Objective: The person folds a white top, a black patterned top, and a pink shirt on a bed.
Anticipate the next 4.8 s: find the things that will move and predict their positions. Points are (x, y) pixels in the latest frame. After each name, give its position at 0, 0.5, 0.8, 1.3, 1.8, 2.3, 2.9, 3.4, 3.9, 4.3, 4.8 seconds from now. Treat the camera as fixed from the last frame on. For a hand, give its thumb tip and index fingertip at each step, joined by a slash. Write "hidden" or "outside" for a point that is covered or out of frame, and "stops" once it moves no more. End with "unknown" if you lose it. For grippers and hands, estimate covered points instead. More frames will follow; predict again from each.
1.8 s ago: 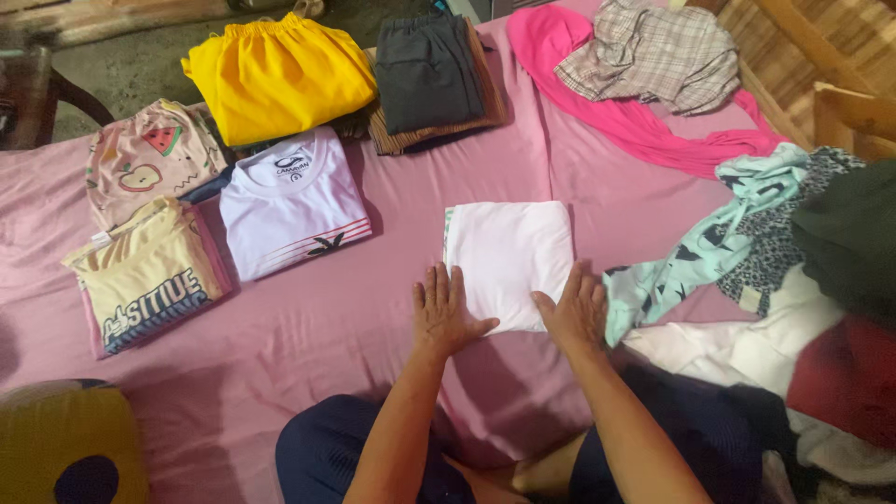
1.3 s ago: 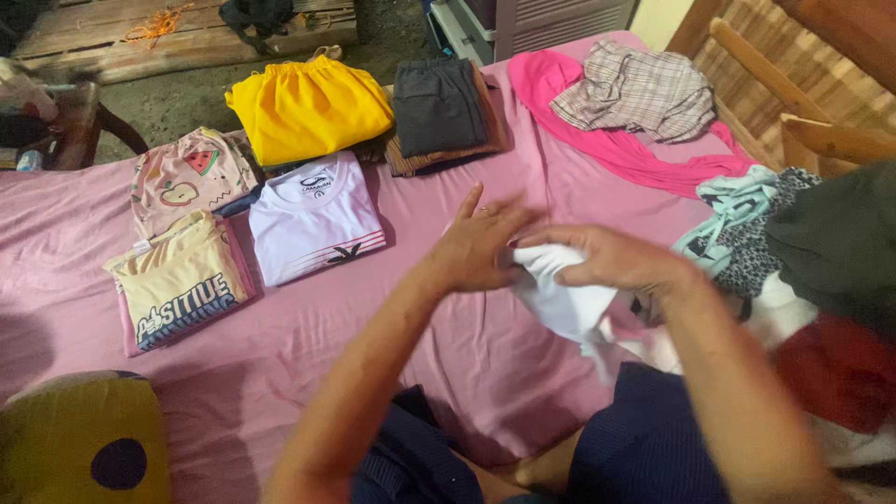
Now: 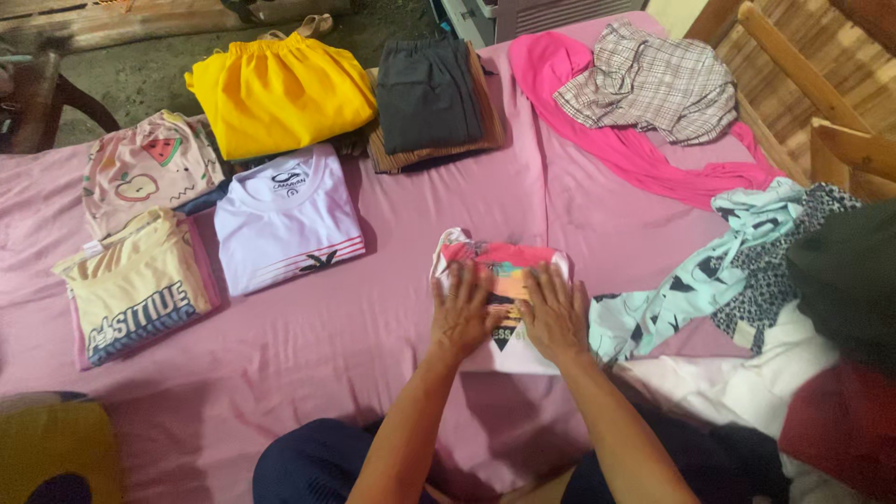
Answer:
white top with sunset print: (505, 302) (498, 300) (500, 297) (512, 286) (499, 289) (510, 294) (326, 281) (271, 205) (285, 202) (274, 227) (274, 227)
left hand: (499, 306)/(484, 268) (460, 238)/(451, 247) (437, 242)/(419, 249) (450, 275)/(440, 278) (456, 233)/(441, 240) (474, 299)/(464, 272) (286, 281)/(286, 246) (252, 230)/(228, 206) (304, 218)/(282, 196) (339, 276)/(300, 256) (504, 335)/(492, 296)
right hand: (522, 301)/(535, 268) (545, 255)/(556, 255) (559, 248)/(566, 249) (567, 221)/(569, 223) (546, 264)/(567, 270) (550, 293)/(553, 272) (390, 241)/(384, 222) (331, 202)/(331, 177) (324, 219)/(329, 187) (362, 296)/(367, 259) (529, 336)/(543, 299)

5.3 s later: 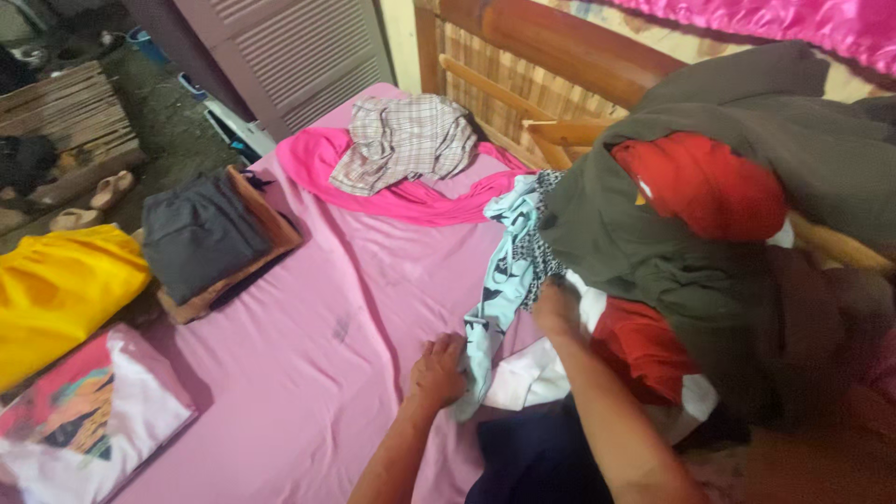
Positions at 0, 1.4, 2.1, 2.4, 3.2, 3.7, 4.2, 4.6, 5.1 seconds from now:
black patterned top: (538, 255) outside outside outside (364, 435) (373, 392) (343, 403) (325, 402) (328, 421)
left hand: (462, 370)/(462, 337) (79, 451)/(105, 445) (105, 460)/(111, 408) (300, 480)/(253, 396) (273, 439)/(268, 437) (317, 436)/(303, 412) (311, 440)/(308, 448) (275, 386)/(280, 406) (276, 377)/(284, 378)
right hand: (543, 294)/(545, 286) (261, 338)/(253, 324) (261, 493)/(274, 442) (240, 417)/(227, 421) (408, 309)/(411, 297) (361, 471)/(364, 438) (374, 342)/(380, 335) (329, 433)/(341, 412) (332, 337)/(331, 339)

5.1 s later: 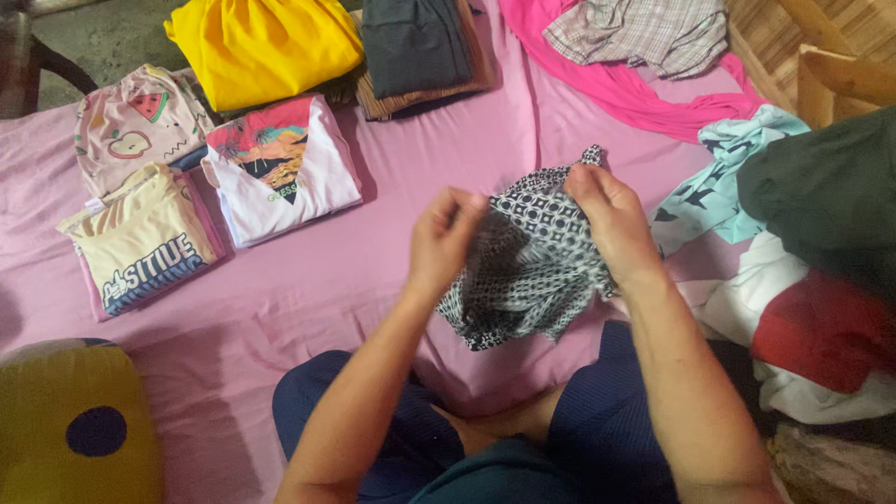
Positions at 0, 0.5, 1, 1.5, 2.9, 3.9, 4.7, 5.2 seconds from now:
black patterned top: (529, 259) (504, 261) (498, 266) (514, 263) (494, 272) (521, 280) (496, 274) (511, 286)
left hand: (486, 204)/(484, 210) (483, 209)/(487, 173) (490, 213)/(487, 174) (484, 233)/(495, 179) (457, 195)/(482, 206) (436, 274)/(452, 240) (414, 209)/(451, 198) (459, 243)/(463, 242)
right hand: (561, 189)/(550, 192) (516, 249)/(516, 200) (514, 234)/(503, 200) (527, 226)/(520, 211) (551, 251)/(543, 227) (627, 187)/(624, 183) (472, 313)/(499, 280) (553, 294)/(553, 302)

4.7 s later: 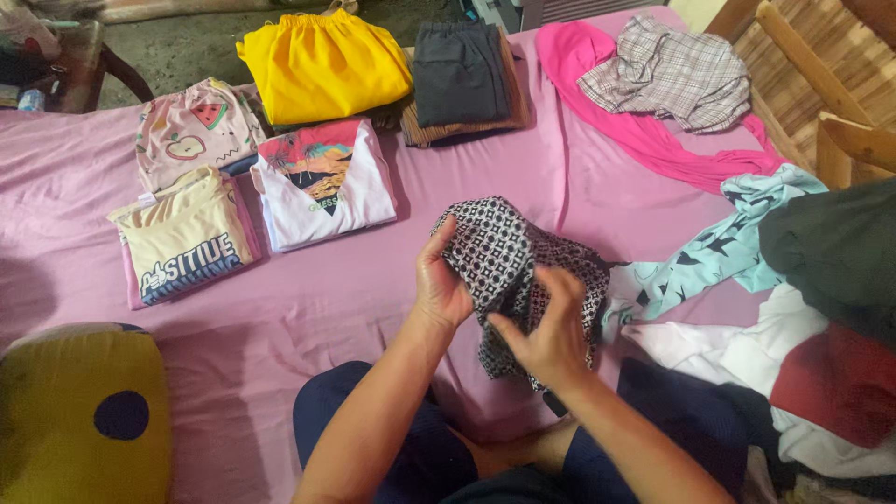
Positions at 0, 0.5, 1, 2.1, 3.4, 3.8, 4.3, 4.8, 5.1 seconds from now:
black patterned top: (521, 283) (528, 301) (521, 292) (531, 287) (538, 320) (538, 324) (524, 287) (535, 262) (547, 265)
left hand: (451, 216)/(486, 210) (486, 254)/(489, 254) (428, 241)/(382, 218) (521, 253)/(524, 267) (532, 279)/(522, 262) (547, 294)/(529, 271) (437, 266)/(426, 252) (372, 224)/(365, 226) (387, 255)/(372, 253)
right hand: (497, 316)/(524, 287) (566, 315)/(566, 323) (585, 287)/(576, 274) (559, 265)/(560, 265) (550, 271)/(548, 260) (547, 271)/(548, 257) (618, 230)/(619, 220) (745, 175)/(758, 172) (825, 163)/(834, 152)

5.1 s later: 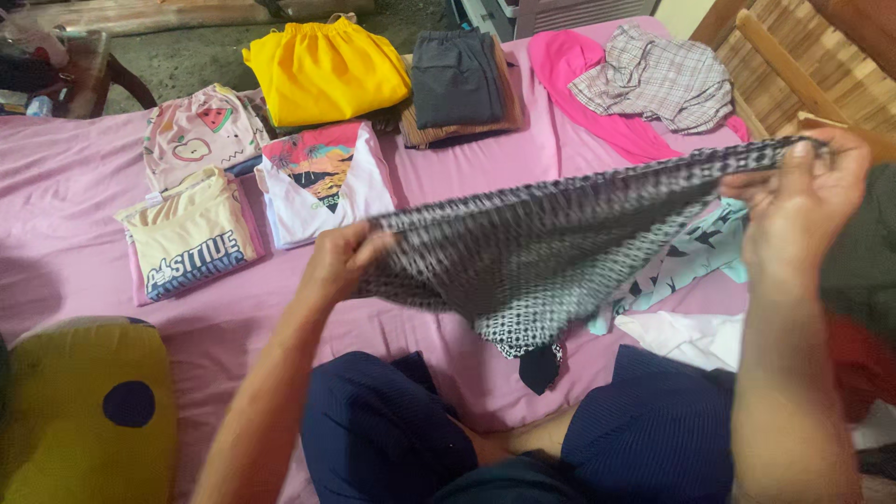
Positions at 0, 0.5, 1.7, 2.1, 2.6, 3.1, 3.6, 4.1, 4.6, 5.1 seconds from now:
black patterned top: (539, 252) (540, 263) (534, 301) (574, 243) (554, 211) (510, 275) (505, 289) (496, 296) (495, 292) (507, 292)
left hand: (387, 247)/(373, 246) (345, 252)/(339, 243) (525, 267)/(518, 242) (446, 284)/(436, 259) (347, 234)/(350, 244) (371, 239)/(364, 237) (437, 274)/(418, 275) (424, 276)/(419, 280) (433, 258)/(419, 259) (448, 268)/(438, 253)
right hand: (793, 147)/(801, 137) (751, 158)/(758, 150) (530, 226)/(529, 224) (712, 104)/(695, 116) (816, 93)/(822, 60) (662, 192)/(671, 189) (622, 257)/(624, 265) (627, 253)/(639, 248) (620, 243)/(631, 243) (631, 248)/(637, 246)

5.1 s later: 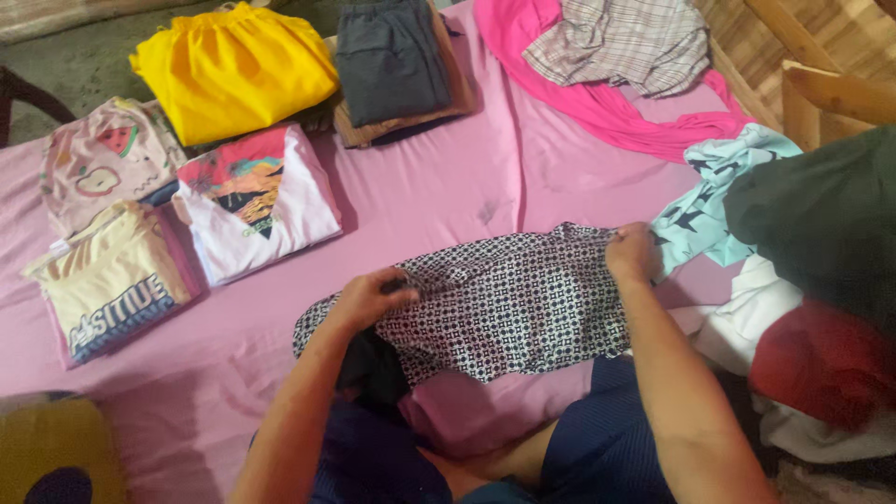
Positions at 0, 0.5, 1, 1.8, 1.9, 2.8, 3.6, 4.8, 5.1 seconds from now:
black patterned top: (483, 305) (521, 288) (488, 250) (466, 62) (415, 102) (441, 253) (453, 273) (457, 270) (467, 267)
left hand: (411, 294)/(400, 274) (359, 364)/(374, 314) (199, 324)/(185, 305) unknown
right hand: (617, 236)/(624, 232) (716, 105)/(712, 104) (784, 0)/outside (818, 31)/(822, 19) (806, 67)/(815, 54) (595, 200)/(586, 202) (616, 311)/(600, 293) (536, 155)/(541, 128) (542, 157)/(545, 139)

